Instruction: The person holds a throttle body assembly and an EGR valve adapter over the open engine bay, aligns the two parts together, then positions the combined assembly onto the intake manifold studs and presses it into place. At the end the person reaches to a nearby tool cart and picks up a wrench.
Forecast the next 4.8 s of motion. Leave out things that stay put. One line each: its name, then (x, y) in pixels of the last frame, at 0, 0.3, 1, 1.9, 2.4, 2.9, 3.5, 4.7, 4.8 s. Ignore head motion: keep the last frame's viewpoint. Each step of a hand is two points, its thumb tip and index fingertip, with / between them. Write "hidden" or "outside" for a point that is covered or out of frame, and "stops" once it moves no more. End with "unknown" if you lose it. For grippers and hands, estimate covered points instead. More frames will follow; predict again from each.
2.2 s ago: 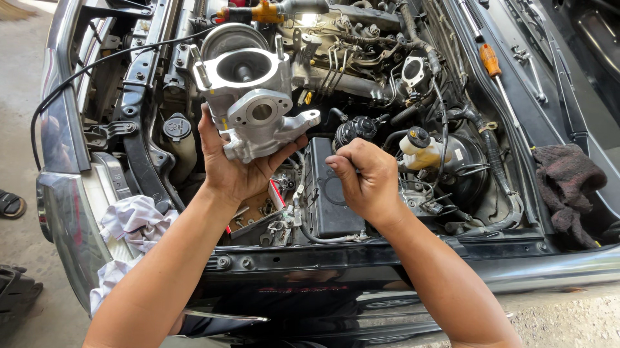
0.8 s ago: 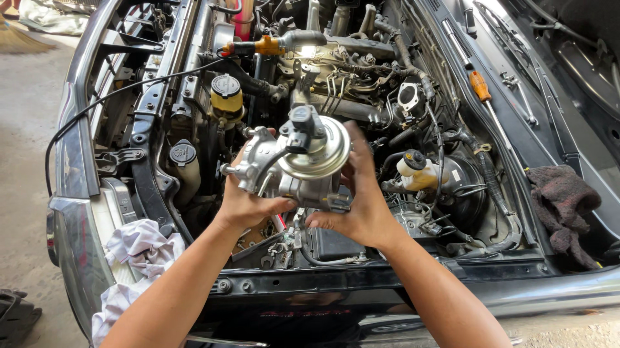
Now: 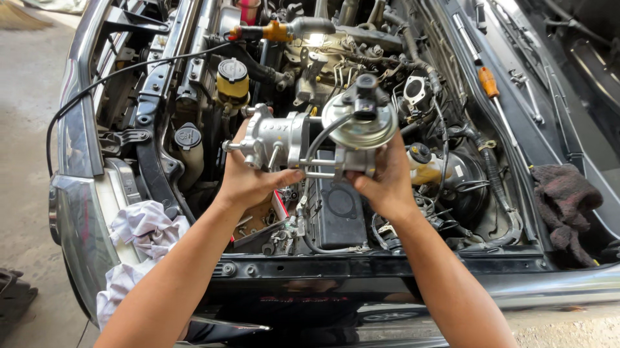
EGR valve with round diaphragm cap: (357, 130) (399, 123) (429, 119) (457, 128) (452, 128) (438, 127) (381, 131) (358, 125) (359, 123)
aluminium intake adapter with long studs: (274, 141) (261, 129) (263, 131) (271, 144) (263, 136) (264, 141) (282, 142) (264, 129) (264, 131)
left hand: (302, 175)/(274, 117) (279, 153)/(262, 110) (281, 167)/(258, 106) (288, 180)/(272, 119) (285, 162)/(261, 113) (280, 165)/(259, 122) (304, 173)/(278, 120) (290, 162)/(260, 108) (292, 164)/(260, 107)
right hand: (358, 179)/(375, 120) (395, 168)/(402, 110) (438, 159)/(420, 99) (486, 160)/(430, 101) (461, 169)/(433, 103) (449, 167)/(424, 122) (383, 173)/(385, 121) (366, 171)/(353, 124) (367, 169)/(352, 120)

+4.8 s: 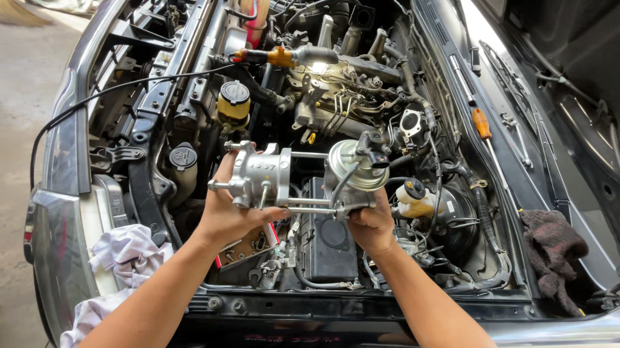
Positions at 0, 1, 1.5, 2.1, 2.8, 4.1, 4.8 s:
EGR valve with round diaphragm cap: (356, 172) (407, 172) (429, 171) (430, 172) (383, 163) (373, 169) (361, 169)
aluminium intake adapter with long studs: (260, 178) (254, 183) (252, 184) (251, 184) (244, 186) (266, 207) (275, 222)
left hand: (286, 216)/(257, 151) (281, 220)/(253, 157) (280, 221)/(252, 159) (280, 222)/(249, 159) (280, 221)/(240, 158) (238, 176)/(282, 194) (254, 181)/(290, 210)
right hand: (362, 220)/(350, 168) (465, 199)/(388, 150) (502, 206)/(405, 150) (458, 174)/(418, 149) (373, 181)/(376, 166) (363, 192)/(361, 180) (351, 194)/(351, 178)

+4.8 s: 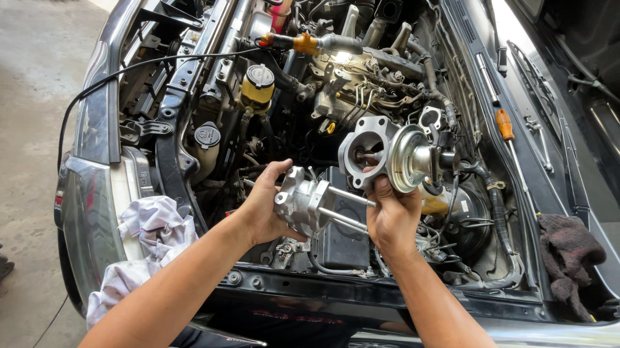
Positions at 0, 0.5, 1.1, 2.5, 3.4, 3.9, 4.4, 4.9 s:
EGR valve with round diaphragm cap: (392, 155) (405, 153) (395, 162) (383, 157) (419, 189) (425, 177) (423, 180) (413, 144)
aluminium intake adapter with long studs: (302, 202) (302, 177) (289, 179) (261, 176) (264, 170) (253, 187) (259, 191) (273, 216)
left hand: (286, 160)/(315, 192) (305, 194)/(289, 156) (256, 144)/(292, 164) (242, 146)/(273, 156) (270, 162)/(282, 159) (269, 182)/(243, 193) (276, 204)/(254, 197) (271, 183)/(261, 176)
right hand: (381, 178)/(382, 163) (395, 174)/(401, 159) (386, 182)/(383, 171) (385, 185)/(380, 163) (443, 175)/(412, 166) (437, 159)/(420, 154) (435, 164)/(418, 160) (404, 136)/(406, 126)

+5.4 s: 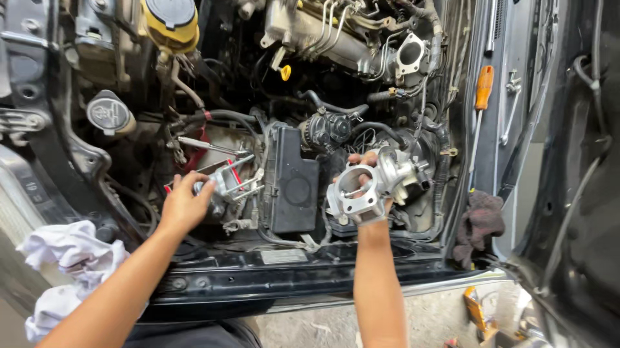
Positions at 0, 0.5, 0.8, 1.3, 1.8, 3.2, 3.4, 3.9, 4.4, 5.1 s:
EGR valve with round diaphragm cap: (375, 186) (401, 106) (430, 58) (428, 29) (423, 28) (436, 37) (425, 36) (421, 39) (440, 39) (439, 30)
left hand: (213, 186)/(206, 182) (365, 114)/(354, 75) (429, 70)/(418, 33) (426, 56)/(406, 34) (420, 57)/(404, 25) (407, 40)/(403, 65) (398, 36)/(396, 60) (395, 38)/(398, 53) (406, 35)/(415, 57) (410, 45)/(407, 35)
right hand: (370, 165)/(369, 150) (403, 94)/(400, 88) (417, 51)/(419, 36) (442, 40)/outside (442, 30)/(444, 11) (458, 22)/(464, 16) (443, 21)/(455, 12) (440, 24)/(449, 15) (465, 22)/(473, 14) (461, 16)/(461, 6)

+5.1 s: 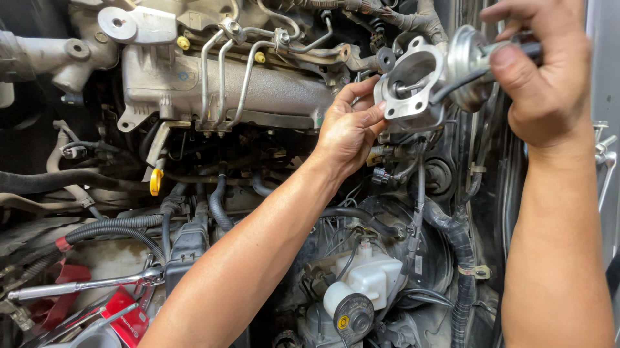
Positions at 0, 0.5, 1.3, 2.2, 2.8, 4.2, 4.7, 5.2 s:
EGR valve with round diaphragm cap: (441, 79) (408, 91) (395, 97) (410, 92) (403, 100) hidden hidden (398, 103)
left hand: (383, 104)/(378, 81) (362, 107)/(358, 96) (356, 104)/(350, 95) (360, 88)/(338, 70) (350, 32)/(347, 22) (205, 197)/(202, 168) outside outside
right hand: (494, 62)/(494, 26) (444, 76)/(435, 41) (439, 104)/(439, 54) (452, 107)/(452, 68) (443, 113)/(442, 74) unknown

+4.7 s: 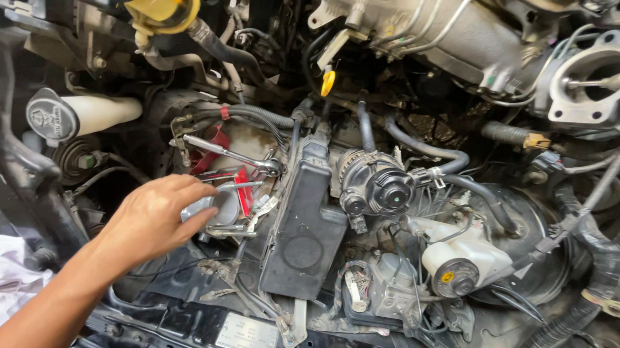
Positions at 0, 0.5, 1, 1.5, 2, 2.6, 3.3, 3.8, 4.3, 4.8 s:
left hand: (213, 211)/(213, 191) (226, 237)/(226, 208) (257, 232)/(259, 200) outside (574, 123)/(598, 78) outside/(611, 86) (612, 78)/(601, 108) (588, 69)/(582, 92) (600, 67)/(615, 103) (618, 109)/outside

